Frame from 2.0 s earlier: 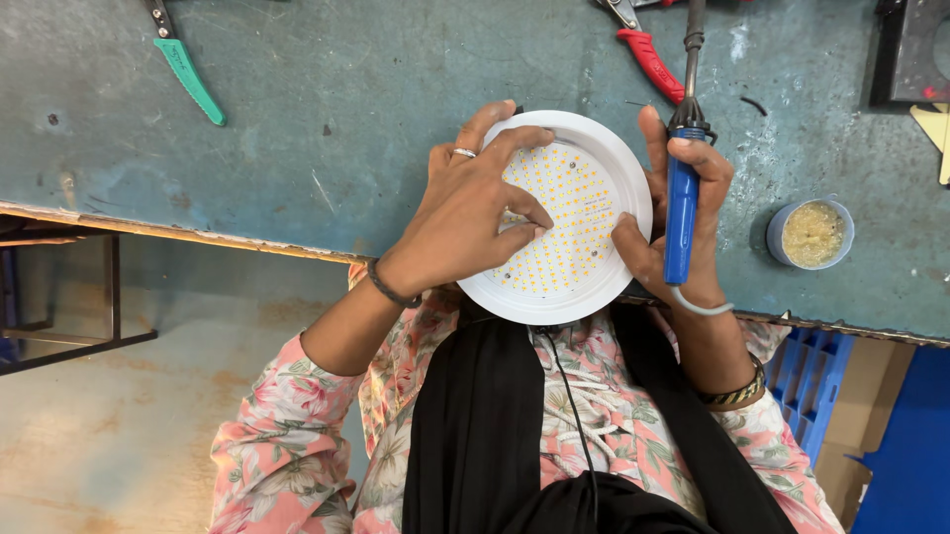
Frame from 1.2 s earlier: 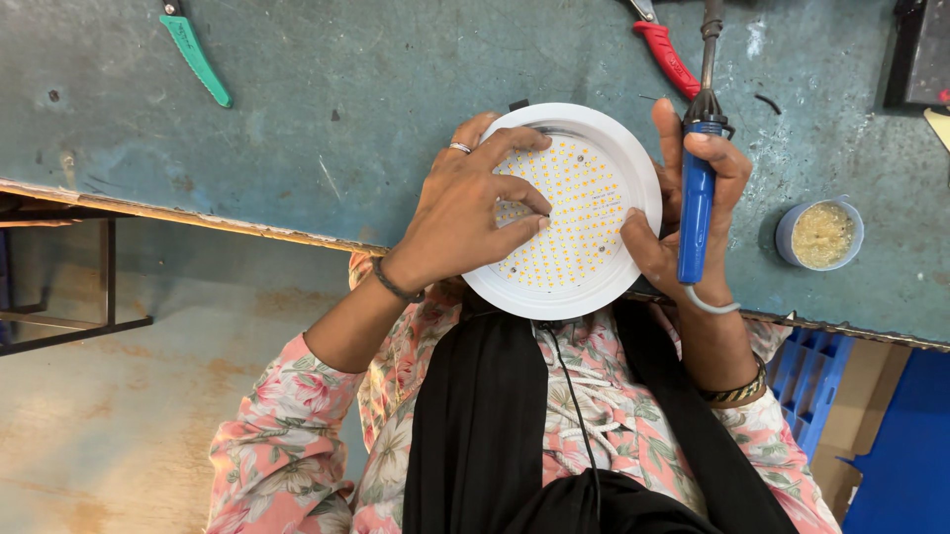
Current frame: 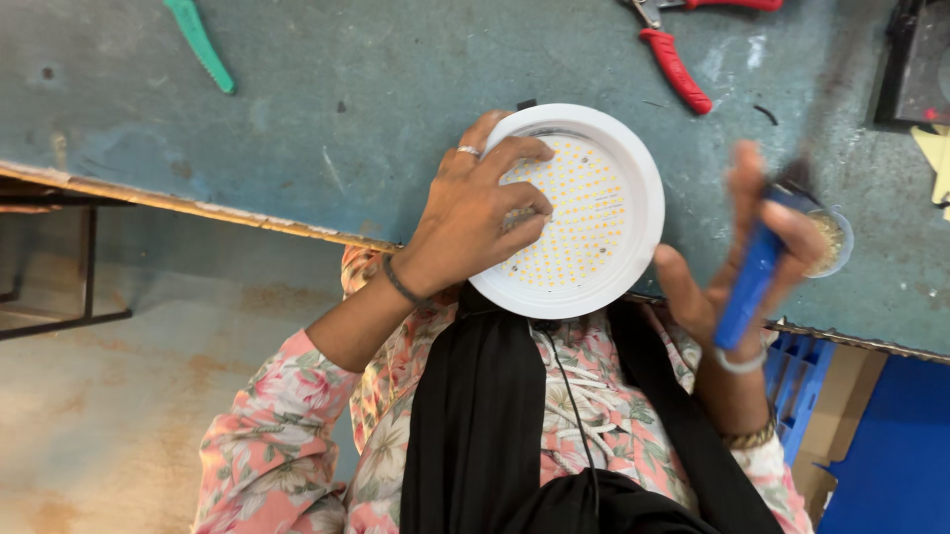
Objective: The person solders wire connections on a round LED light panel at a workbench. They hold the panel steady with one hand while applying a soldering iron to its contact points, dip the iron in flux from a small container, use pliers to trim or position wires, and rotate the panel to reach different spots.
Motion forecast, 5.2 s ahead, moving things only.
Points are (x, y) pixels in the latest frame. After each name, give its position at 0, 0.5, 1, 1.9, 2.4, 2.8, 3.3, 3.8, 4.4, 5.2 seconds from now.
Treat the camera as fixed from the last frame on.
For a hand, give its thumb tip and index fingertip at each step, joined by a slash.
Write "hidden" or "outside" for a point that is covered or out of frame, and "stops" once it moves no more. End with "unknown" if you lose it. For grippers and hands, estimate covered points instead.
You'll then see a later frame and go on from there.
round white LED panel: (558, 211) (585, 256) (610, 245) (621, 245) (618, 244) (616, 243) (613, 243) (608, 247) (605, 244) (601, 243)
blue-handled soldering iron: (787, 200) (905, 277) (845, 269) (770, 245) (761, 248) (756, 247) (790, 250) outside outside (762, 366)
small blue flux cup: (824, 242) (824, 242) (696, 281) (645, 261) (642, 264) (641, 264) (673, 261) (842, 261) (826, 270) (826, 270)
left hand: (539, 222)/(537, 213) (575, 260)/(575, 251) (597, 250)/(594, 241) (609, 251)/(604, 239) (608, 250)/(603, 237) (609, 249)/(602, 233) (602, 249)/(596, 241) (589, 252)/(582, 245) stops
right hand: (655, 249)/(764, 212) (740, 278)/(879, 268) (665, 324)/(795, 302) (632, 300)/(717, 274) (628, 302)/(712, 278) (623, 303)/(708, 276) (647, 297)/(741, 278) (792, 284)/outside (846, 284)/outside (768, 367)/(817, 362)

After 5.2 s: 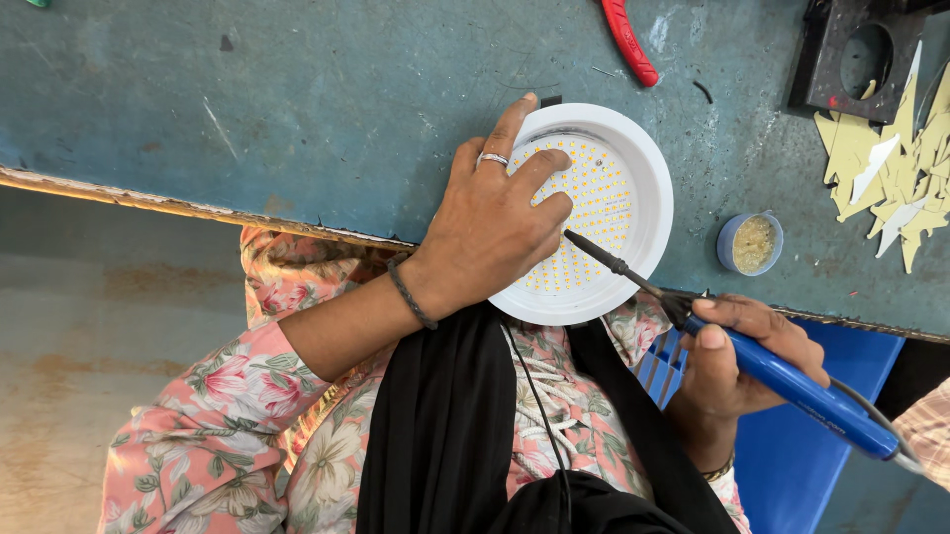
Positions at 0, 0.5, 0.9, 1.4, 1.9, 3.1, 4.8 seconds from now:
blue-handled soldering iron: (705, 326) (698, 323) (730, 322) (697, 317) (688, 320) (694, 313) (784, 233)
left hand: (557, 223)/(546, 210) (552, 224)/(545, 211) (555, 219)/(545, 208) (547, 219)/(540, 209) (540, 216)/(535, 206) (531, 211)/(529, 202) unknown
right hand: (713, 328)/(748, 320) (702, 314)/(711, 305) (751, 323)/(811, 330) (700, 315)/(714, 301) (689, 301)/(700, 293) (690, 297)/(707, 293) (782, 285)/(795, 254)

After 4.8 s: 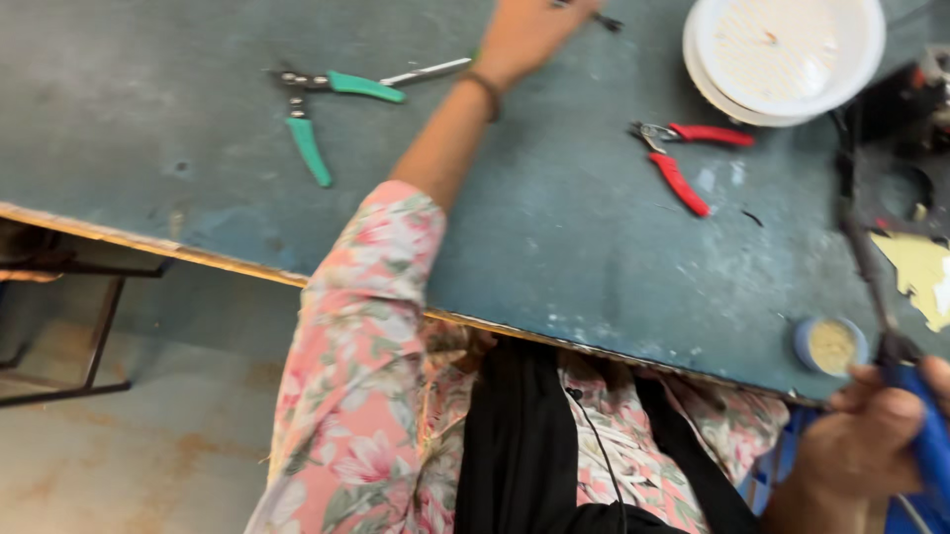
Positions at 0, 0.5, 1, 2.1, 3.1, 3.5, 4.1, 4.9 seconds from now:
round white LED panel: (787, 40) (697, 43) (584, 47) (579, 276) (579, 282) (596, 312) (604, 305) (606, 305)
blue-handled soldering iron: (895, 356) (915, 417) (884, 383) (876, 327) hidden hidden hidden hidden
red-handled cutting pliers: (680, 154) (680, 154) (680, 154) (680, 154) (680, 154) (680, 154) (683, 164) (773, 193)
right hand: (904, 409)/(917, 379) (924, 455)/(941, 433) (858, 425)/(901, 407) (866, 388)/(906, 341) outside (778, 232)/(802, 194) (677, 207)/(701, 147) (786, 233)/(782, 155)

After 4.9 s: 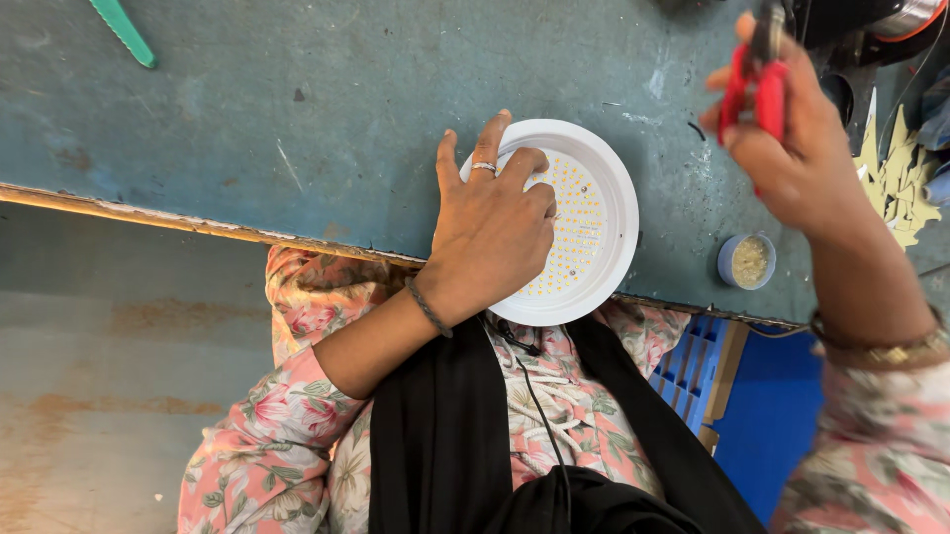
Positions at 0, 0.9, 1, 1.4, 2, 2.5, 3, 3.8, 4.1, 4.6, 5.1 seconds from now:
red-handled cutting pliers: (757, 82) (639, 262) (636, 261) (627, 258) (628, 258) (626, 259) (625, 260) (737, 160) (655, 238) (632, 247) (622, 246)
right hand: (737, 137)/(747, 37) (654, 280)/(621, 284) (655, 283)/(619, 284) (646, 281)/(615, 284) (645, 280)/(617, 283) (643, 281)/(618, 283) (643, 282)/(614, 280) (737, 180)/(693, 144) (668, 267)/(618, 239) (625, 276)/(595, 267) (613, 276)/(578, 259)

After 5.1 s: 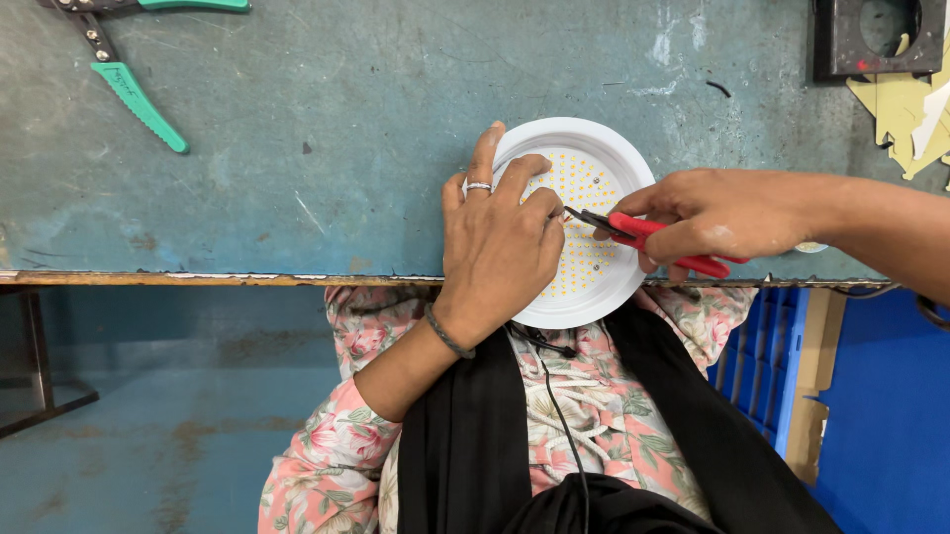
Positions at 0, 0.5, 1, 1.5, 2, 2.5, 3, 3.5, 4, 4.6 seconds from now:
red-handled cutting pliers: (644, 234) (639, 234) (638, 235) (635, 234) (637, 221) (711, 181) (646, 256) stops
right hand: (646, 265)/(611, 250) (640, 267)/(614, 250) (635, 272)/(606, 248) (632, 273)/(604, 246) (641, 249)/(611, 219) (722, 174)/(672, 185) (665, 275)/(627, 273) (663, 272)/(621, 266) (664, 272)/(623, 268) (656, 266)/(615, 260)

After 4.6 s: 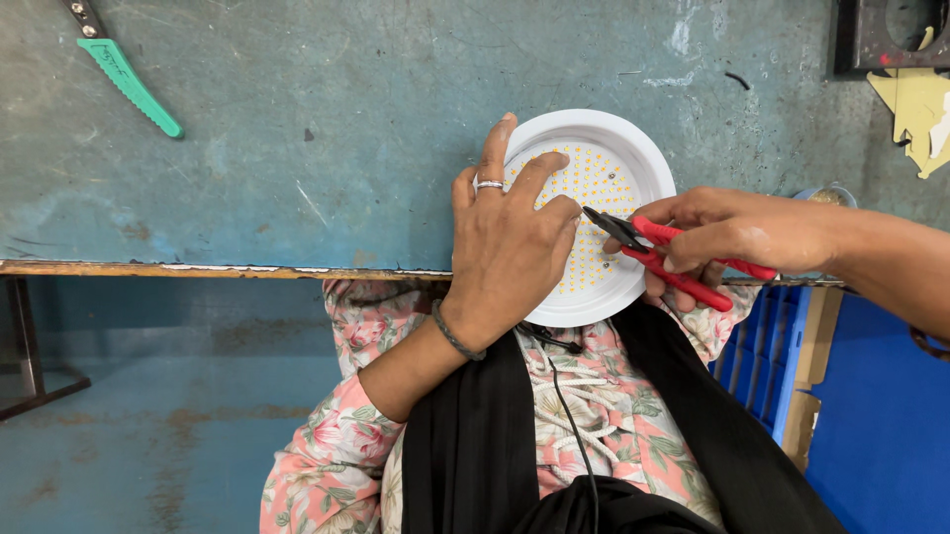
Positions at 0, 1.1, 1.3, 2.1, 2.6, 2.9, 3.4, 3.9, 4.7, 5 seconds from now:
round white LED panel: (573, 218) (572, 217) (567, 218) (572, 223) (570, 224) (568, 223) (569, 224) (561, 224) (607, 62) (598, 184)
red-handled cutting pliers: (656, 248) (742, 120) (744, 18) (668, 58) stops
left hand: (569, 218)/(564, 215) (568, 219)/(566, 215) (562, 223)/(561, 207) (538, 232)/(540, 224) (540, 256)/(533, 246) (539, 255)/(560, 226) (540, 258)/(534, 228) (488, 189)/(467, 152) (482, 81)/outside (493, 136)/(478, 68)
right hand: (667, 265)/(624, 257) (744, 162)/(705, 131) (732, 74)/(744, 32) (633, 223)/(632, 180) (631, 225)/(615, 188) (628, 225)/(612, 189) (631, 224)/(614, 190) (631, 220)/(625, 185) (711, 35)/(715, 7) (700, 114)/(737, 13)

